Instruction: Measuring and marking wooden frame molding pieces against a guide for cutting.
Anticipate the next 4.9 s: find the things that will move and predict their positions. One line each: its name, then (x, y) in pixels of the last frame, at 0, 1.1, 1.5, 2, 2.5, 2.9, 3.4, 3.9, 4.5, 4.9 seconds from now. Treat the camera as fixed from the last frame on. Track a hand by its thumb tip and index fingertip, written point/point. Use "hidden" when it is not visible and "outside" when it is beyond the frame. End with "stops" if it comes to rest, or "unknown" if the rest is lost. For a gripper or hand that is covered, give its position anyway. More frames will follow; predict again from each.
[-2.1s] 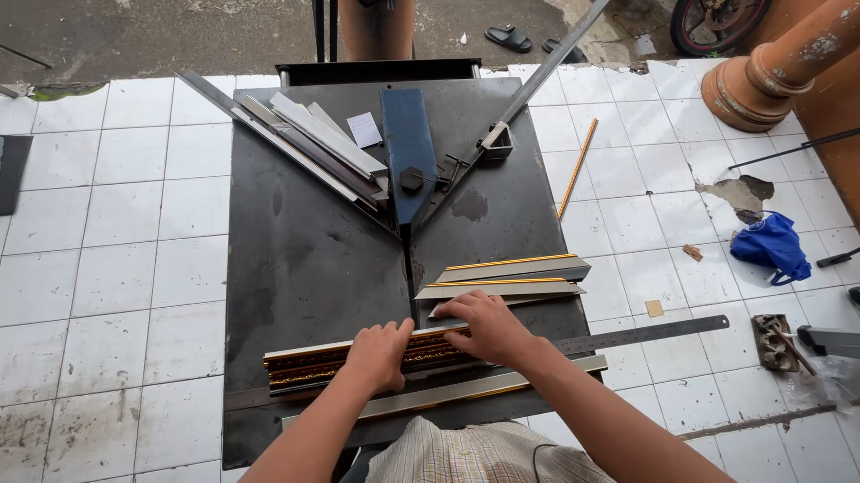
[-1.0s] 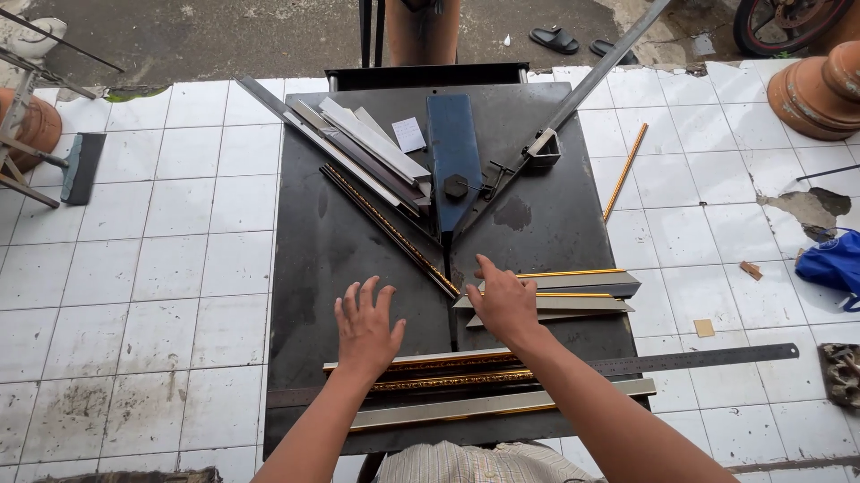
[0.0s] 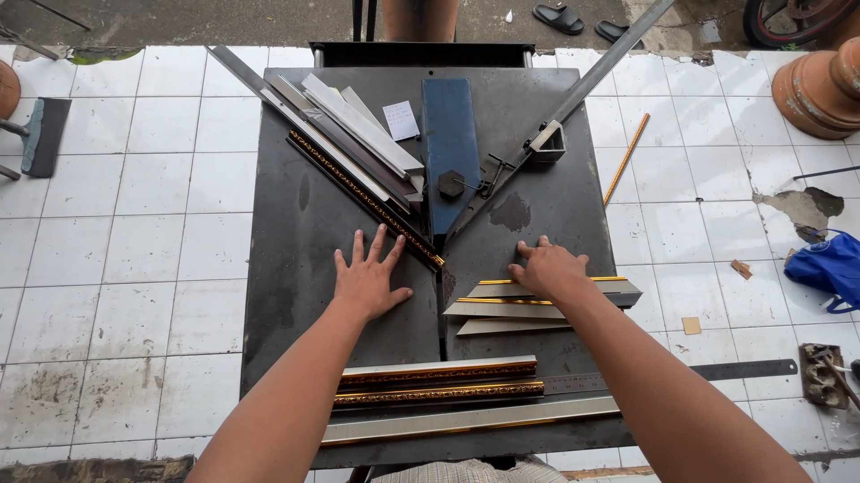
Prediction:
left hand: (409, 294)/(401, 238) (407, 296)/(403, 240) (408, 299)/(391, 229) (405, 298)/(394, 231) (403, 297)/(399, 238) (406, 297)/(398, 235) (418, 259)/(386, 251) (407, 270)/(383, 242) (401, 282)/(400, 239) (399, 286)/(399, 239)

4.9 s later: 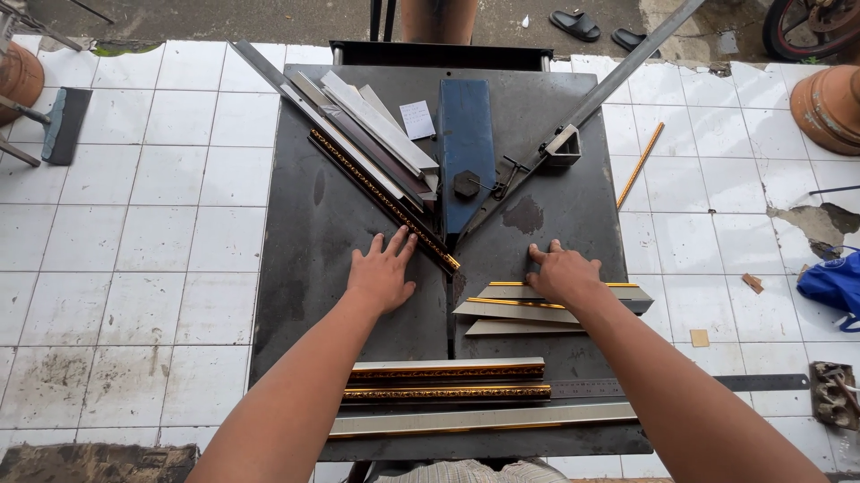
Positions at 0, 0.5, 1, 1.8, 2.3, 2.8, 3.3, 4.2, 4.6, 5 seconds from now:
black and gold ornate molding strip with pale back: (384, 200) (379, 225) (369, 241) (366, 237) (367, 245) (367, 245) (367, 245) (373, 235) (387, 214) (380, 204)
left hand: (410, 286)/(412, 239) (405, 273)/(418, 253) (406, 295)/(409, 275) (445, 304)/(457, 289) (371, 214)/(356, 236) (388, 212)/(358, 178) (468, 308)/(452, 274) (392, 271)/(404, 266) (404, 282)/(416, 249) (403, 279)/(414, 236)

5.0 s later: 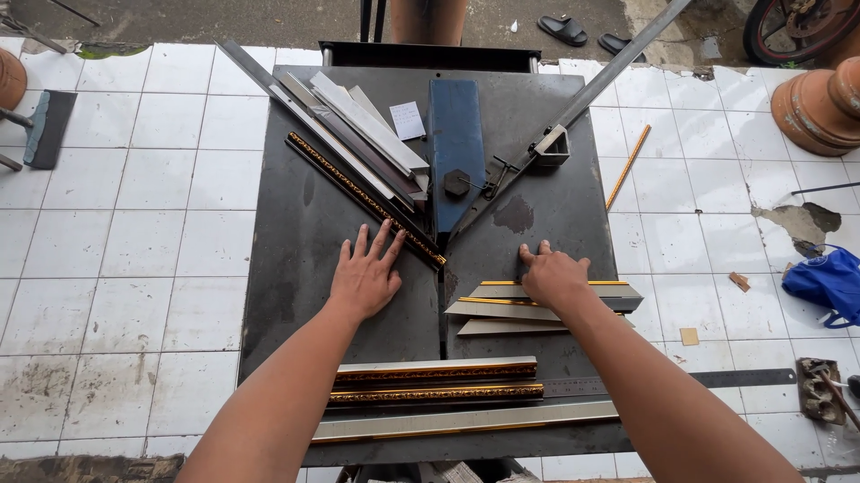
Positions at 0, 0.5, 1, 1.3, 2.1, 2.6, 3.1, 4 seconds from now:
left hand: (391, 276)/(402, 233) (395, 281)/(411, 248) (397, 284)/(411, 241) (403, 287)/(404, 238) (403, 287)/(412, 244) (411, 262)/(383, 227) (410, 250)/(377, 250) (395, 280)/(406, 238)

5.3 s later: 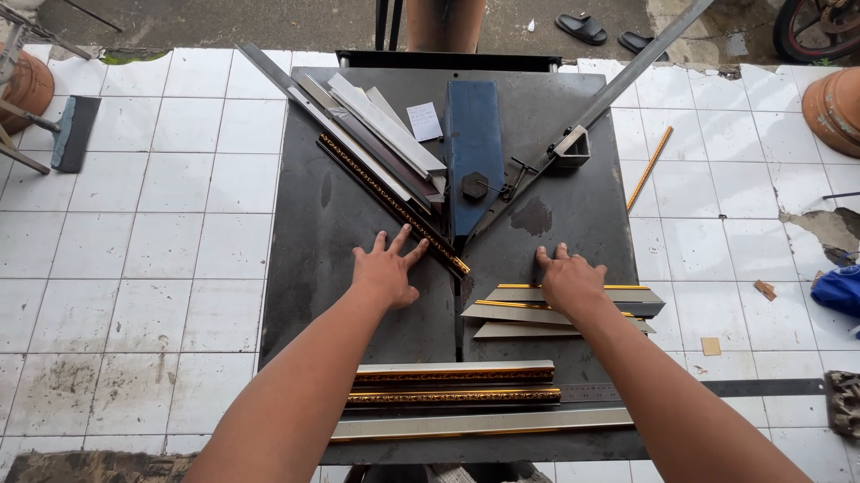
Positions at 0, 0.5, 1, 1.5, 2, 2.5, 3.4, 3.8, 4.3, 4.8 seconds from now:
black and gold ornate molding strip with pale back: (394, 205) (389, 179) (387, 214) (376, 261) (400, 338) (430, 418) (505, 407) (479, 399) (455, 408) (480, 414)
dark gray mitered molding piece with gold edge: (546, 314) (546, 314) (546, 314) (546, 314) (546, 314) (546, 314) (546, 314) (561, 338) (557, 346) (607, 349)
left hand: (406, 292)/(423, 242) (412, 266)/(421, 218) (413, 309)/(421, 257) (406, 309)/(416, 275) (470, 325)/(475, 307) (532, 388)/(527, 368) (438, 377)/(446, 376) (402, 381)/(428, 371) (363, 374)/(394, 365) (388, 363)/(421, 351)
right hand: (553, 280)/(542, 249) (552, 253)/(538, 227) (548, 293)/(539, 262) (558, 325)/(545, 302) (578, 317)/(528, 312) (598, 308)/(568, 309) (587, 410)/(572, 412) (572, 355)/(567, 325) (559, 352)/(561, 342) (639, 326)/(600, 303)

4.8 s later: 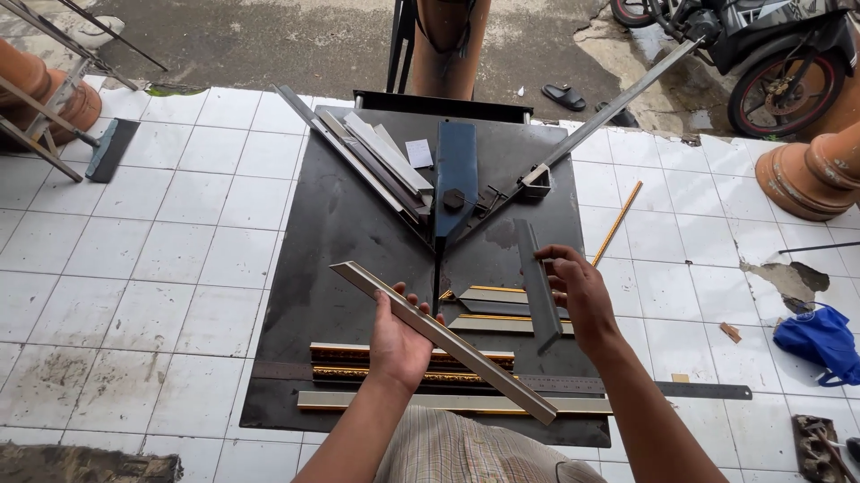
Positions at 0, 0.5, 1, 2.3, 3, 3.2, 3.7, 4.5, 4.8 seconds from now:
black and gold ornate molding strip with pale back: (443, 341) (443, 336) (425, 329) (360, 370) (352, 389) (351, 390) (380, 368) (433, 328) (432, 325)
dark gray mitered molding piece with gold edge: (537, 284) (435, 295) (419, 307) (352, 355) (344, 370) (343, 373) (375, 348) (442, 294) (445, 294)
black pencil: hidden hidden hidden hidden hidden hidden (533, 333) (508, 347) (511, 348)
left hand: (375, 294)/(401, 289) (378, 285)/(413, 274) (385, 292)/(401, 294) (295, 344)/(313, 353) (285, 358)/(306, 362) (285, 361)/(305, 365) (319, 340)/(335, 342) (420, 291)/(431, 283) (423, 290)/(433, 281)
right hand: (555, 259)/(534, 252) (458, 318)/(440, 287) (441, 331)/(428, 299) (474, 391)/(475, 387) (471, 397)/(476, 392) (474, 400)/(478, 395) (520, 333)/(522, 328) (463, 341)/(458, 335) (465, 341)/(458, 333)

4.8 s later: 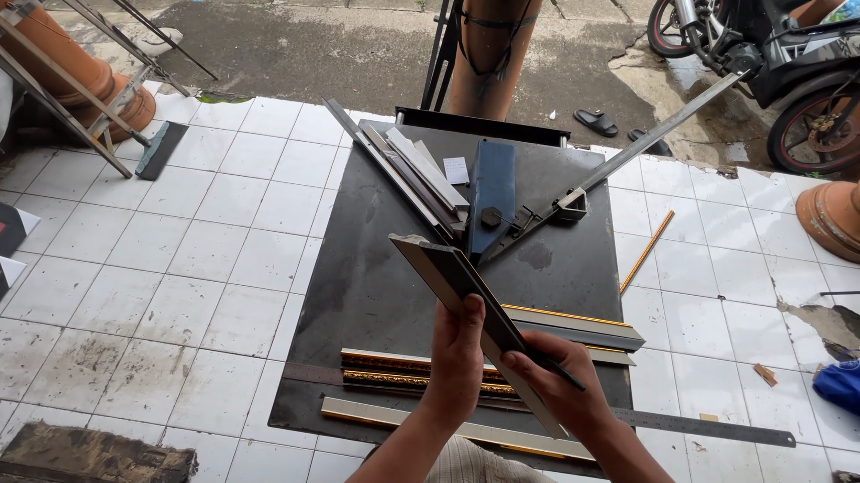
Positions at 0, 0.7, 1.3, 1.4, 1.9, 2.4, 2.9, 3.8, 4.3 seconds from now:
black and gold ornate molding strip with pale back: (477, 337) (479, 340) (492, 345) (500, 348) (492, 348) (489, 341) (497, 341) (475, 327) (378, 276)
dark gray mitered molding piece with gold edge: (484, 309) (484, 309) (503, 324) (513, 344) (505, 344) (504, 334) (512, 334) (485, 311) (385, 261)
black pencil: (554, 366) (559, 362) (536, 288) (519, 269) (512, 261) (545, 289) (552, 293) (531, 299) (545, 334)
left hand: (473, 301)/(481, 294) (469, 296)/(472, 290) (483, 296)/(491, 281) (492, 298)/(500, 273) (490, 305)/(495, 289) (487, 299)/(497, 286) (491, 295)/(503, 284) (449, 271)/(462, 262) (319, 233)/(316, 221)
right hand: (508, 356)/(499, 348) (505, 352)/(498, 346) (505, 291)/(497, 263) (487, 273)/(477, 244) (462, 265)/(474, 247) (504, 293)/(505, 277) (510, 297)/(509, 283) (490, 305)/(487, 293) (497, 336)/(495, 329)

